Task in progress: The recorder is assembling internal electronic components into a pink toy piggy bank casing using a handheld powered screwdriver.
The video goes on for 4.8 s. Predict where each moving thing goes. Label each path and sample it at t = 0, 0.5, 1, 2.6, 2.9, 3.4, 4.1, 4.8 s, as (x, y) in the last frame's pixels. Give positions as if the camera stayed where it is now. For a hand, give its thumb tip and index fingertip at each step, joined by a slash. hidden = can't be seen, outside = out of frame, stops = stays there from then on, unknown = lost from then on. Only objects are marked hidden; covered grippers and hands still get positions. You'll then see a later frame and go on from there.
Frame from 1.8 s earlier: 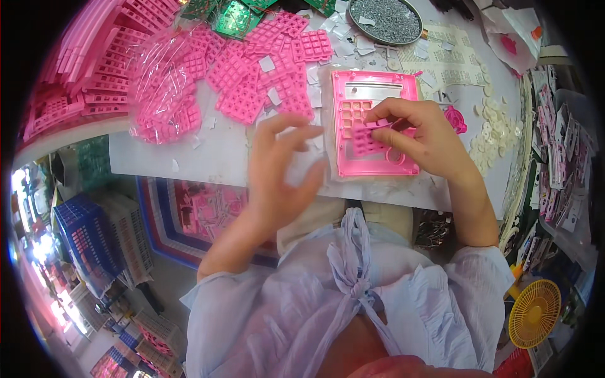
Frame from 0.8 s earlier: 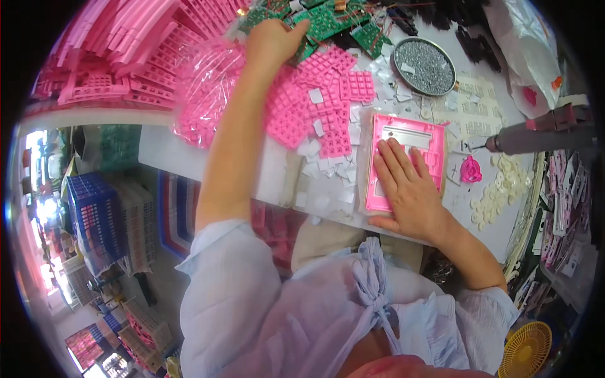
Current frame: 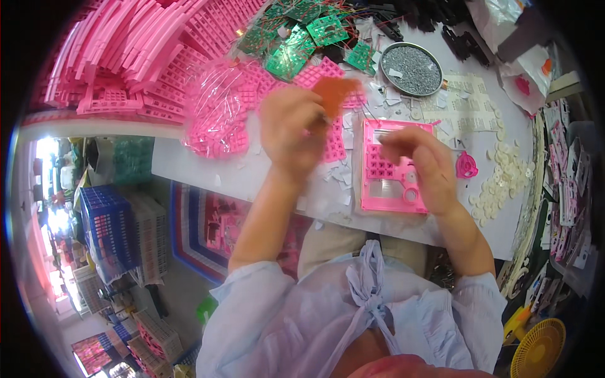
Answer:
brown-backed circuit board with wires: (333, 95) (345, 155) (333, 176) (369, 186) (399, 243) (390, 170) (382, 161) (388, 160)
gray powered screwdriver: (520, 40) (520, 40) (520, 40) (520, 40) (520, 40) (520, 40) (525, 66) (528, 93)
left hand: (320, 108)/(313, 103) (333, 163)/(332, 135) (321, 178)/(337, 169) (355, 185)/(366, 173) (374, 233)/(386, 232) (360, 238)/(366, 198) (377, 211)/(379, 175) (397, 142)/(397, 133)
right hand: (397, 164)/(385, 136) (373, 154)/(366, 143) (350, 156)/(332, 148) (413, 201)/(407, 202) (424, 284)/(408, 212) (395, 168)/(388, 152) (395, 153)/(399, 123) (555, 96)/(549, 71)

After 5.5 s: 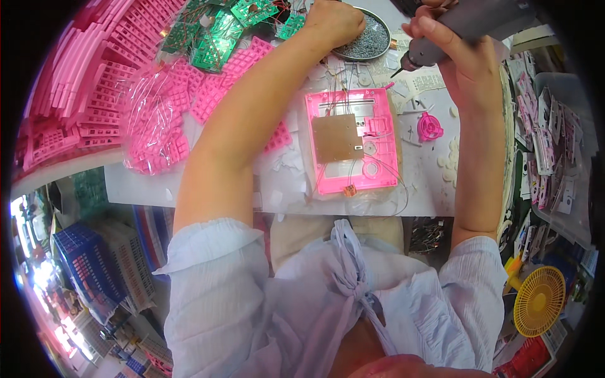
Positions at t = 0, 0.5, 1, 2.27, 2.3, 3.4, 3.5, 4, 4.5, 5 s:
gray powered screwdriver: (468, 26) (514, 136) (516, 131) (437, 102) (437, 100) (463, 128) (459, 126) (435, 143) (462, 137) (416, 74)
left hand: (355, 25)/(344, 27) (370, 137)/(370, 133) (375, 109)/(373, 98) (331, 166)/(332, 164) (331, 166)/(333, 162) (354, 35)/(353, 34) (352, 32)/(350, 31) (336, 63)/(339, 52) (335, 165)/(329, 140) (311, 169)/(302, 154)
right hand: (423, 22)/(423, 2) (475, 128)/(473, 88) (457, 124)/(460, 91) (343, 110)/(350, 101) (344, 108)/(350, 99) (374, 139)/(374, 112) (364, 145)/(366, 118) (337, 158)/(343, 138) (368, 159)/(351, 125) (313, 102)/(312, 92)

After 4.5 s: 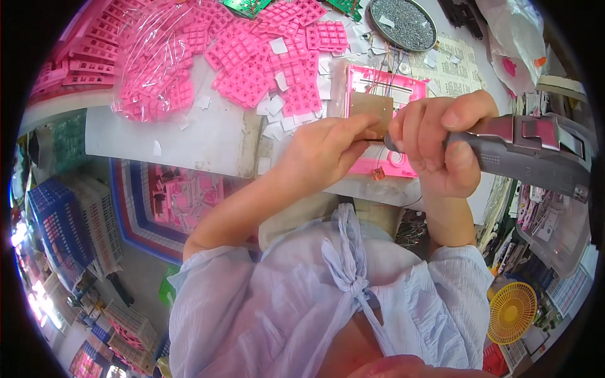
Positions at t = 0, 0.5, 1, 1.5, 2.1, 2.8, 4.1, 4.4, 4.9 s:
gray powered screwdriver: (506, 153) (474, 83) (475, 68) (519, 70) stops
small orange wired switch board: (378, 174) (378, 174) hidden hidden (375, 134) (375, 128) (368, 145) (364, 146) (359, 148)
left hand: (367, 144)/(374, 117) (336, 143)/(334, 125) (371, 183)/(373, 173) (356, 145)/(361, 141) (362, 139)/(366, 124) (363, 142)/(364, 135) (360, 143)/(365, 137) (357, 151)/(361, 145) (328, 161)/(328, 151)
right hand: (465, 153)/(450, 114) (383, 74)/(386, 63) (387, 71)/(393, 41) (372, 137)/(359, 119) (386, 140)/(383, 124) (390, 137)/(385, 125) (372, 160)/(370, 149) (373, 164)/(367, 151) (371, 170)/(366, 150)

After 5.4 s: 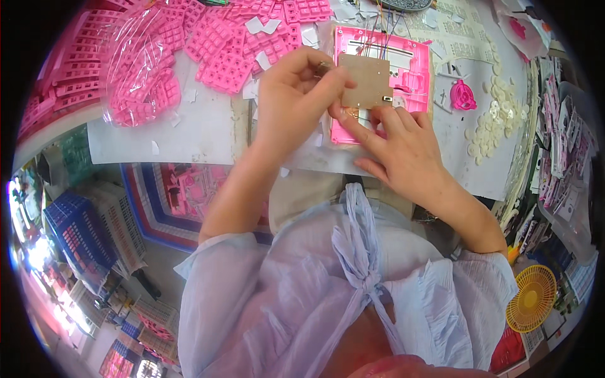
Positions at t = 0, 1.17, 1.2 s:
left hand: (338, 72)/(337, 80) (410, 125)/(412, 117) (408, 124)/(410, 116)
right hand: (364, 160)/(348, 119) (413, 155)/(416, 147) (412, 156)/(416, 149)

